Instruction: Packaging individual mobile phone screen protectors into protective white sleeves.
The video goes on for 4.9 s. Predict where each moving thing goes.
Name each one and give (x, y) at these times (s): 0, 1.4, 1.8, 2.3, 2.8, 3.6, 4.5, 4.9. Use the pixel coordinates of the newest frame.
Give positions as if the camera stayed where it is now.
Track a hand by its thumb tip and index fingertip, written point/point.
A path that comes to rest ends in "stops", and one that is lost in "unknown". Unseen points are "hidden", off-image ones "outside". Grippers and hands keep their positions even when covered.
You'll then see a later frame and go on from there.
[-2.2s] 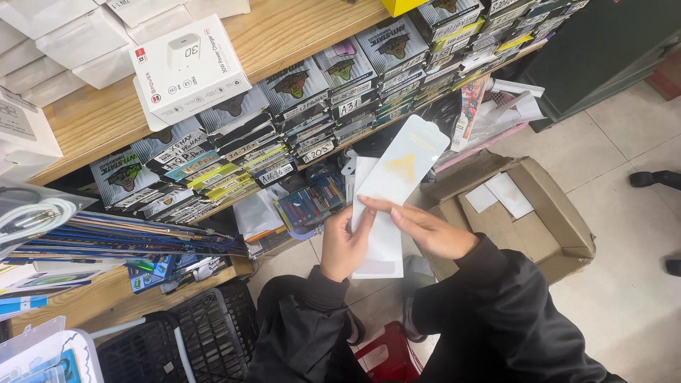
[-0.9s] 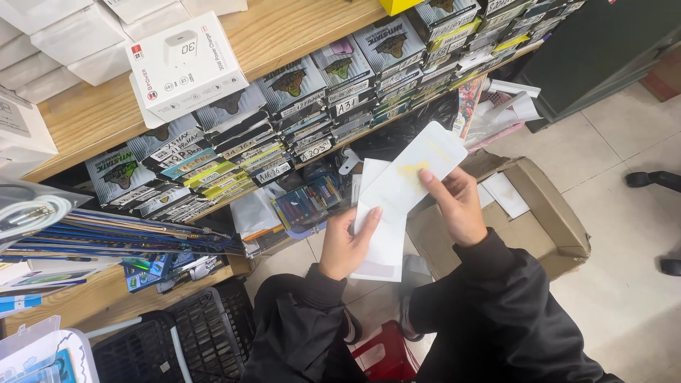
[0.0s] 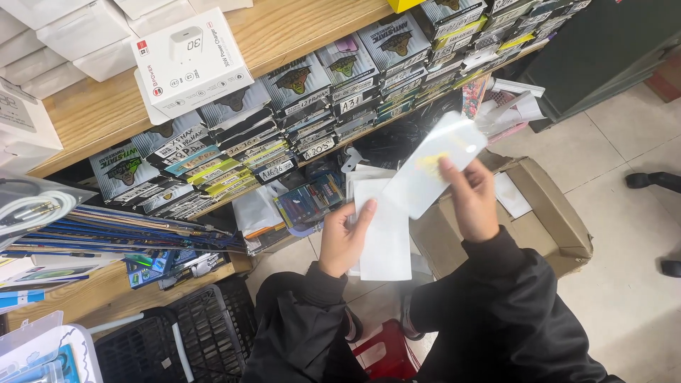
white screen protector with gold logo: (434, 165) (458, 152) (450, 155) (429, 175) (414, 185) hidden hidden hidden
white protective sleeve: (383, 230) (393, 243) (393, 242) (388, 243) (388, 244) (383, 230) (534, 189) (517, 228)
stack of white sleeved screen protectors: (364, 176) (371, 195) (371, 195) (368, 196) (366, 195) (357, 192) (364, 218) (381, 212)
white protective sleeve: hidden hidden hidden hidden hidden hidden (370, 217) (384, 212)
left hand: (375, 200)/(380, 212) (397, 216)/(394, 223) (398, 213)/(394, 227) (396, 212)/(394, 218) (396, 214)/(393, 219) (387, 205)/(386, 214) (371, 206)/(379, 194) (386, 202)/(391, 195)
right hand: (443, 159)/(435, 157) (472, 154)/(469, 145) (457, 157)/(458, 148) (427, 169)/(426, 163) (425, 172)/(441, 138) (407, 188)/(403, 172) (559, 191)/(555, 182) (538, 240)/(536, 244)

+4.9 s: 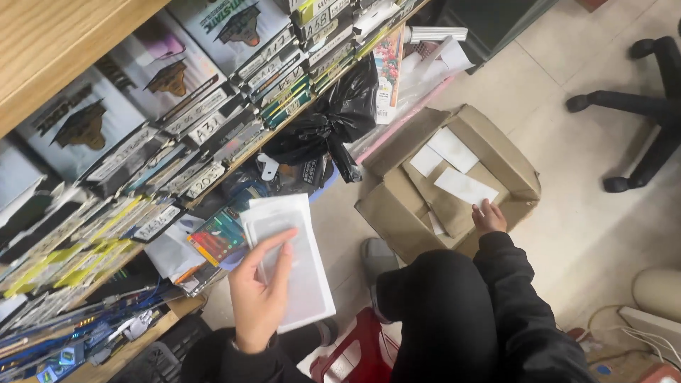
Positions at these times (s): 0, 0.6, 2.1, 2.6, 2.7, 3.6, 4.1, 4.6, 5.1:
white protective sleeve: (466, 188) (454, 154) (418, 213) stops
stack of white sleeved screen protectors: (285, 263) (300, 250) (211, 280) (283, 332) (282, 343) (276, 364) (283, 356) (287, 356) (295, 348)
dark red screen protector with cartoon print: hidden hidden (266, 283) (278, 253) (275, 261) (285, 275) (289, 269) (327, 182) (317, 199)
white protective sleeve: (291, 262) (305, 249) (266, 282) (278, 252) (274, 260) (284, 274) (288, 268) (289, 269) (286, 277)
left hand: (289, 249)/(296, 234) (301, 237)/(309, 226) (223, 279)/(231, 250) (254, 273)/(267, 250) (281, 280)/(281, 262) (287, 297)/(283, 290) (292, 297)/(286, 283) (281, 278)/(285, 283) (283, 276)/(291, 289)
right hand: (487, 199)/(487, 201) (466, 173)/(472, 168) (270, 221)/(273, 196) (287, 201)/(297, 190) (281, 207)/(293, 193) (315, 176)/(292, 202) (296, 200)/(296, 211) (348, 138)/(341, 139) (335, 157)/(325, 158)

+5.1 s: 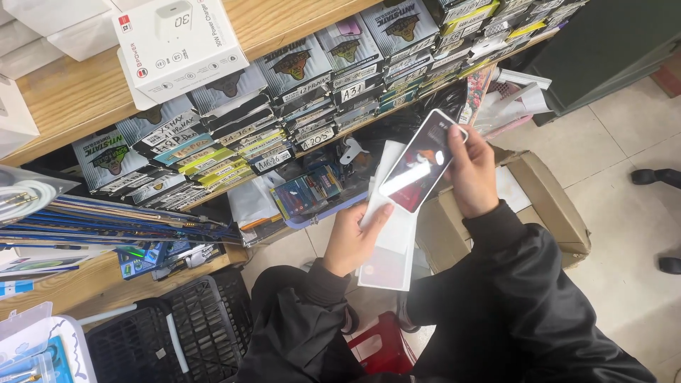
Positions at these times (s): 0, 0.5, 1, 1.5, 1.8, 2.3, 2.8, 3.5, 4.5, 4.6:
stack of white sleeved screen protectors: (384, 264) (384, 262) (381, 255) stops
dark red screen protector with cartoon print: (424, 161) (404, 159) (389, 152) (395, 152) (402, 154) (402, 156) (381, 147) (398, 151) (391, 150) (392, 151)
white protective sleeve: (390, 207) (384, 213) (376, 210) (379, 211) (381, 213) (383, 215) (370, 207) (379, 212) stops
left hand: (394, 203)/(388, 222) (378, 206)/(376, 224) (370, 190)/(373, 211) (371, 187)/(375, 204) (376, 200)/(377, 215) (376, 201)/(376, 217) (364, 189)/(368, 201) (372, 200)/(374, 211) (368, 192)/(372, 208) (369, 187)/(373, 202)
right hand: (452, 128)/(439, 130) (433, 148)/(432, 110) (394, 189)/(368, 152) (390, 190)/(368, 193) (427, 163)/(385, 182) (455, 141)/(431, 110) (389, 189)/(367, 156) (448, 151)/(398, 156) (391, 196)/(358, 180) (388, 197)/(353, 186)

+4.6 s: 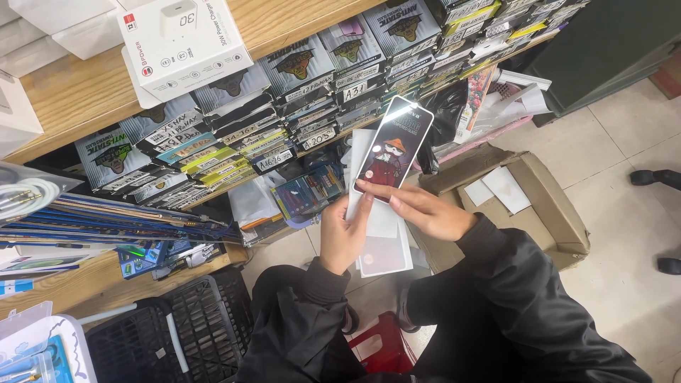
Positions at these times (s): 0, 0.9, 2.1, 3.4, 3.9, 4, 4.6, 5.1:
dark red screen protector with cartoon print: (394, 150) (412, 161) (405, 153) (388, 145) (382, 141) (389, 145) (404, 156) (392, 148)
left hand: (371, 185)/(375, 201) (385, 205)/(382, 220) (382, 191)/(380, 212) (368, 186)/(370, 199) (362, 189)/(366, 198) (368, 190)/(371, 198) (383, 197)/(381, 217) (367, 192)/(370, 202)
right hand: (390, 196)/(355, 184) (459, 139)/(440, 102) (424, 168)/(375, 179) (400, 189)/(375, 152) (394, 200)/(359, 179) (410, 190)/(371, 170) (457, 158)/(445, 115) (386, 205)/(358, 178)

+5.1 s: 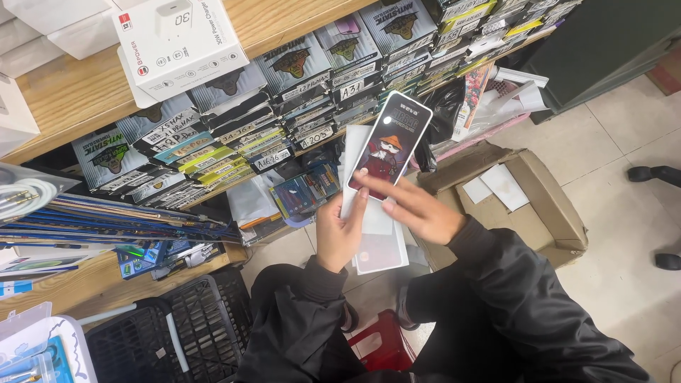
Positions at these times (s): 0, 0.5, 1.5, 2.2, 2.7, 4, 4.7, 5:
dark red screen protector with cartoon print: (390, 147) (406, 154) (396, 152) (402, 152) (403, 155) (398, 148) (401, 151) (394, 148)
left hand: (366, 190)/(368, 201) (378, 196)/(377, 213) (372, 191)/(373, 205) (376, 192)/(377, 205) (381, 197)/(380, 210) (374, 186)/(375, 198) (378, 191)/(376, 206) (368, 186)/(370, 198)
right hand: (384, 203)/(356, 177) (432, 164)/(379, 161) (395, 191)/(369, 157) (420, 168)/(382, 162) (443, 150)/(438, 106) (446, 157)/(387, 164) (438, 161)/(415, 122) (392, 196)/(357, 181)

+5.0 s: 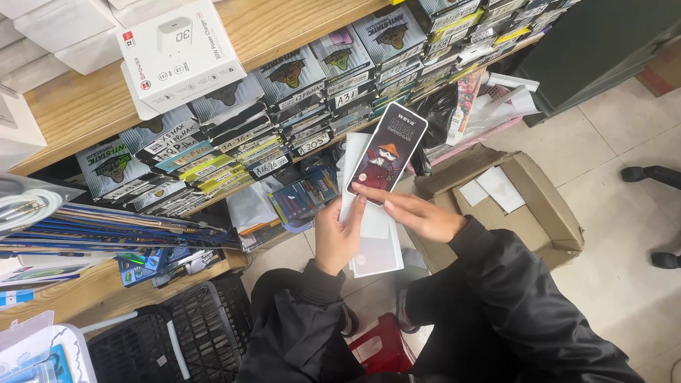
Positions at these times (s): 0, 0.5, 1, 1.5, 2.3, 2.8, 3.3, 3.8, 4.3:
stack of white sleeved screen protectors: (377, 255) (377, 260) (377, 262) (376, 257) (377, 259) (380, 259) (350, 172) (371, 178) (363, 179)
dark red screen protector with cartoon print: (387, 154) (399, 159) (403, 164) (392, 157) (400, 162) (405, 160) (389, 189) (440, 134) (423, 142)
white protective sleeve: (370, 213) (379, 216) (381, 219) (375, 213) (379, 216) (381, 215) (380, 243) (382, 235) (381, 235)
left hand: (363, 191)/(365, 203) (374, 200)/(371, 218) (379, 204)/(375, 221) (366, 193)/(368, 207) (375, 201)/(373, 218) (378, 201)/(376, 210) (356, 194)/(363, 196) (378, 199)/(380, 200) (374, 201)/(377, 202)
right hand: (385, 200)/(352, 187) (449, 150)/(386, 150) (444, 155)/(424, 114) (385, 197)/(351, 185) (434, 158)/(439, 111) (404, 170)/(405, 169) (393, 195)/(390, 192) (445, 142)/(441, 139) (425, 155)/(426, 153)

